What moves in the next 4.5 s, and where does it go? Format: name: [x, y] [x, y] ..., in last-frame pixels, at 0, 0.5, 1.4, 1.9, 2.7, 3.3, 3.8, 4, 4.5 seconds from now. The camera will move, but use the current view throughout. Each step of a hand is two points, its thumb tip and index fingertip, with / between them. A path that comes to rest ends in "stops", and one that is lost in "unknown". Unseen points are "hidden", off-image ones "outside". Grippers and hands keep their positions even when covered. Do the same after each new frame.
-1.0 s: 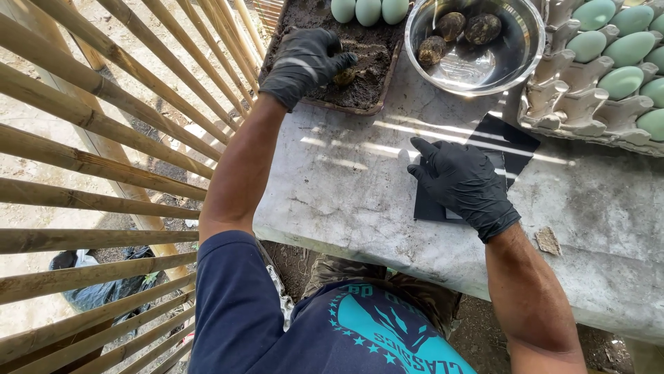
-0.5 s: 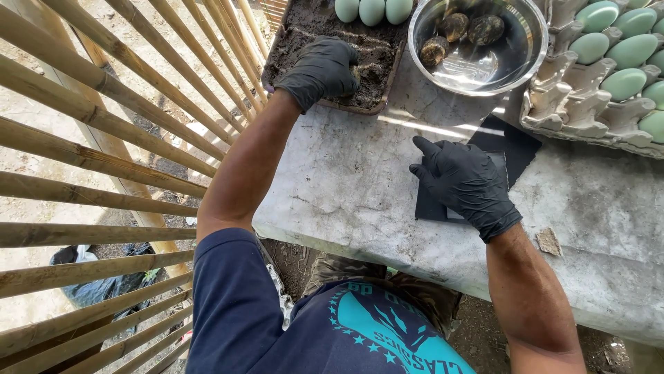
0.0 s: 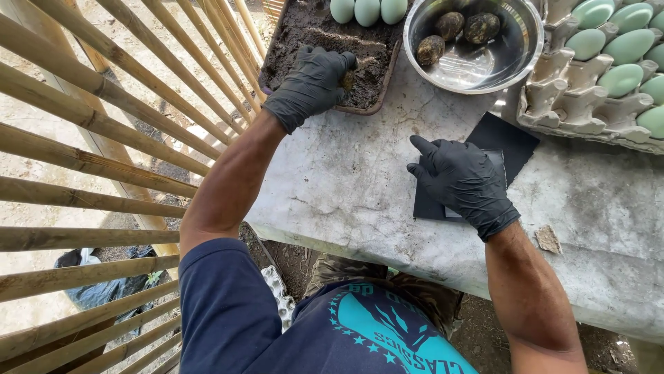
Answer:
mud-coated egg: [345, 80] [335, 47] [342, 67] [336, 79] [345, 86] [359, 80] [365, 83] [367, 82] [351, 61]
left hand: [342, 82]/[347, 77] [339, 38]/[327, 31] [344, 67]/[340, 47] [331, 62]/[340, 57] [345, 94]/[349, 70] [368, 80]/[363, 57] [362, 105]/[374, 65] [367, 103]/[371, 67] [355, 76]/[356, 55]

